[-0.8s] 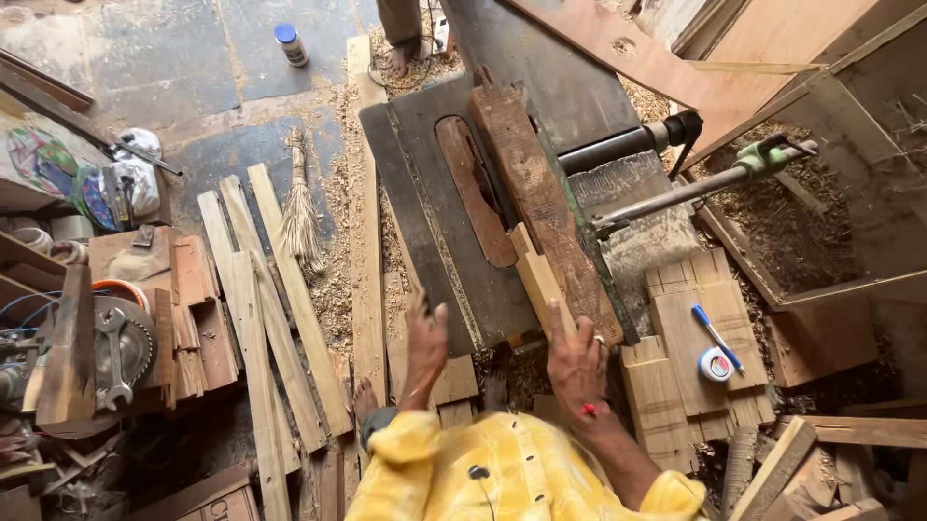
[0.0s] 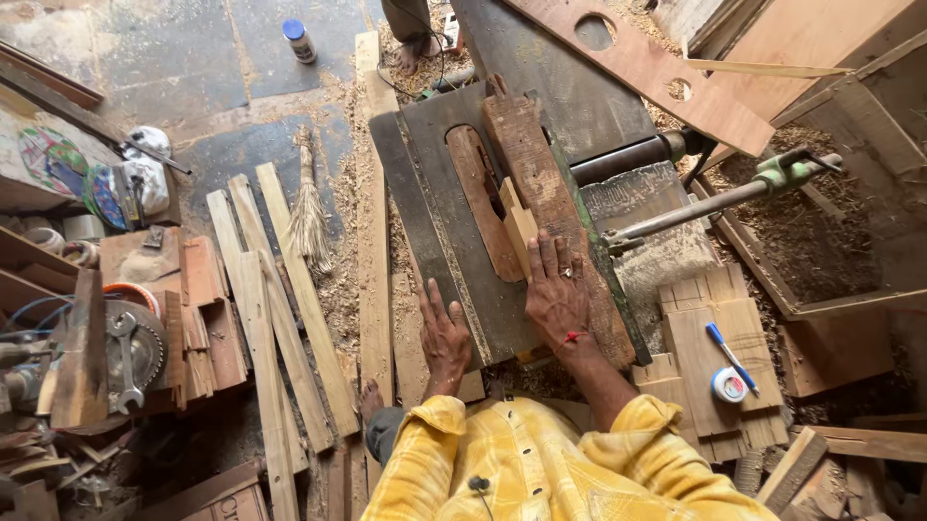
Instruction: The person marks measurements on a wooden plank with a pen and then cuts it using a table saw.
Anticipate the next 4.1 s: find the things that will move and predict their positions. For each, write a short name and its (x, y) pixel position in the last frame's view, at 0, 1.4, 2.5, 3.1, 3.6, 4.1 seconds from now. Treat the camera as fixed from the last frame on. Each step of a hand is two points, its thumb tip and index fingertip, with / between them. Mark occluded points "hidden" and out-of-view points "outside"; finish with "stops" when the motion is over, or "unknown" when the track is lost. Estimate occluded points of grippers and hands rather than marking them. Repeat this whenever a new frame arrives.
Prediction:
short notched wooden plank: (524, 239) (462, 80) (629, 349) (681, 378) (657, 362) hidden
blue and white pen: (731, 357) (731, 357) (731, 357) (731, 357) (755, 323) (435, 313)
small round white tape measure: (729, 385) (729, 385) (729, 385) (727, 372) (725, 361) (476, 344)
left hand: (451, 305)/(427, 282) (457, 306)/(435, 282) (632, 373)/(644, 366) (691, 385)/(675, 369) (665, 376)/(634, 342) (517, 379)/(518, 383)
right hand: (540, 278)/(538, 240) (481, 117)/(470, 74) (647, 393)/(687, 366) (702, 350)/(726, 335) (726, 349)/(726, 344) (465, 335)/(449, 330)

